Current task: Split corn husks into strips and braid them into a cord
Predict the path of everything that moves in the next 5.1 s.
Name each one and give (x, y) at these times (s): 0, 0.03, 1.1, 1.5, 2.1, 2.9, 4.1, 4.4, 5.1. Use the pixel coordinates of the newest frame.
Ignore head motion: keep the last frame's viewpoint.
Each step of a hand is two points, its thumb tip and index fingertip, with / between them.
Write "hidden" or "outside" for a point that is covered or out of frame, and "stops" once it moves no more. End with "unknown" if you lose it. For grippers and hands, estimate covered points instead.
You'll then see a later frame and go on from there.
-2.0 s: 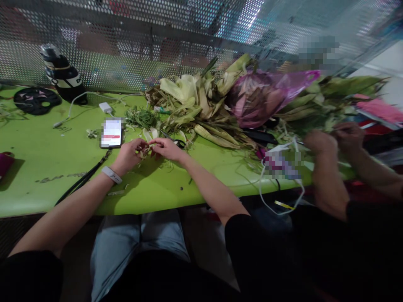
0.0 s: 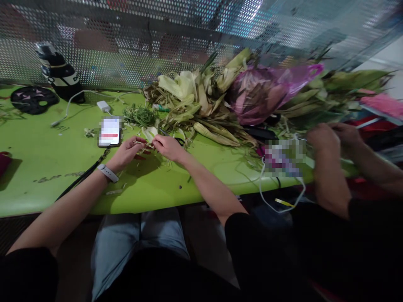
left hand: (146, 145)/(146, 143) (145, 144)/(145, 144) (149, 146)/(142, 155) (151, 151)/(144, 158) (150, 147)/(144, 156) (148, 148)/(145, 145) (147, 148)/(146, 147) (145, 145)/(148, 139) (144, 146)/(148, 140)
right hand: (152, 142)/(152, 147) (152, 142)/(152, 147) (150, 142)/(153, 147) (150, 144)/(153, 147) (154, 139)/(159, 142) (150, 148)/(152, 149) (149, 145)/(148, 147) (147, 145)/(148, 146) (147, 143)/(150, 144)

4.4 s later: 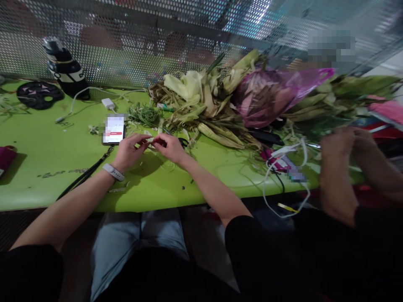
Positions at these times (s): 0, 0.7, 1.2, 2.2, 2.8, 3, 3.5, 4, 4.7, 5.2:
left hand: (148, 144)/(152, 138) (148, 145)/(152, 139) (150, 147)/(152, 147) (152, 147)/(151, 148) (147, 145)/(147, 146) (144, 145)/(143, 146) (152, 152)/(151, 142) (152, 150)/(152, 147) (147, 147)/(144, 143) (148, 145)/(147, 140)
right hand: (151, 144)/(152, 145) (151, 142)/(154, 143) (154, 145)/(155, 148) (153, 146)/(154, 145) (156, 142)/(157, 144) (160, 138)/(162, 141) (156, 139)/(159, 142) (152, 145)/(155, 145) (151, 141)/(158, 145) (152, 144)/(157, 148)

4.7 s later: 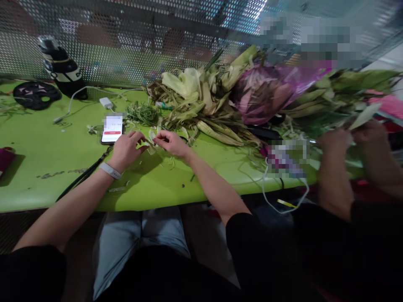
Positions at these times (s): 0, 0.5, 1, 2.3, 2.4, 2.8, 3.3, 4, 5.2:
pale corn husk strips: (151, 142) (152, 141) (153, 144) (155, 146) (154, 146) (157, 147) (156, 147) (159, 148) (153, 148)
left hand: (146, 146)/(143, 142) (147, 144)/(146, 139) (149, 143)/(148, 142) (148, 145)/(149, 145) (149, 145)/(150, 140) (151, 144)/(153, 139) (151, 146)/(153, 146) (152, 147)/(153, 140) (150, 143)/(147, 145)
right hand: (150, 140)/(157, 144) (151, 143)/(156, 147) (152, 145)/(157, 147) (155, 140)/(156, 142) (154, 140)/(155, 143) (152, 140)/(154, 143) (152, 142)/(155, 144) (159, 137)/(162, 141) (150, 142)/(151, 143)

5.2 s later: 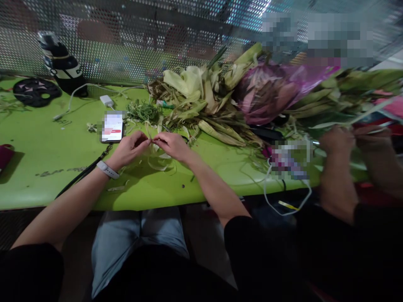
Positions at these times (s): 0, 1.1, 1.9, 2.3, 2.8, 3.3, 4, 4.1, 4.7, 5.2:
pale corn husk strips: (154, 147) (148, 135) (146, 134) (145, 133) (142, 125) (141, 125) (142, 125) (142, 125) (146, 128) (146, 128)
black-handled scissors: hidden (176, 138) (177, 135) (171, 124) (164, 136) stops
left hand: (150, 142)/(147, 144) (139, 125)/(136, 131) unknown
right hand: (150, 141)/(151, 142) (182, 124)/(180, 125) (178, 142)/(183, 142) (175, 134)/(178, 132) (163, 145)/(168, 139) (161, 145)/(167, 141) stops

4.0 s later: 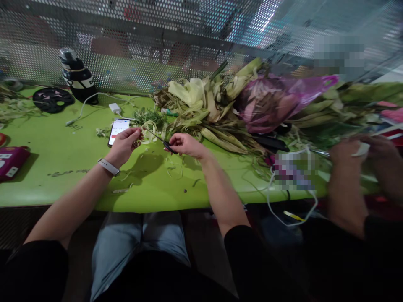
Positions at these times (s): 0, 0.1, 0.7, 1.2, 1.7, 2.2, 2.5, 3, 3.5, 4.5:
left hand: (142, 130)/(142, 131) (143, 131)/(142, 131) (146, 134)/(147, 133) (147, 134)/(147, 133) (149, 135)/(149, 135) (150, 136)/(149, 135) (149, 135)/(149, 135) (143, 129)/(142, 130) (144, 132)/(144, 131) (144, 133)/(143, 132)

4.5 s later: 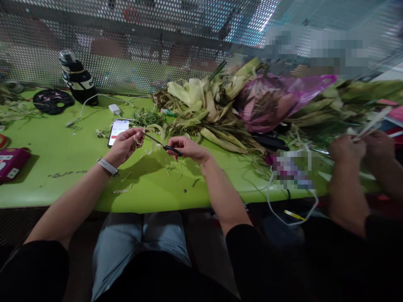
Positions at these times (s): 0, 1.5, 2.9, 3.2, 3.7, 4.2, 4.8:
pale corn husk strips: (147, 133) (160, 148) (149, 155) (148, 156) (152, 141) (158, 142) (167, 171)
left hand: (144, 133)/(142, 132) (151, 140)/(152, 144) (153, 145)/(151, 148) (150, 139)/(148, 141) (147, 136)/(146, 136) (149, 138)/(149, 137) (148, 153)/(156, 161)
right hand: (166, 152)/(171, 151) (159, 136)/(158, 134) (155, 143)/(155, 143) (158, 140)/(160, 141) (160, 139)/(161, 139) (163, 140)/(163, 141) (169, 152)/(167, 151)

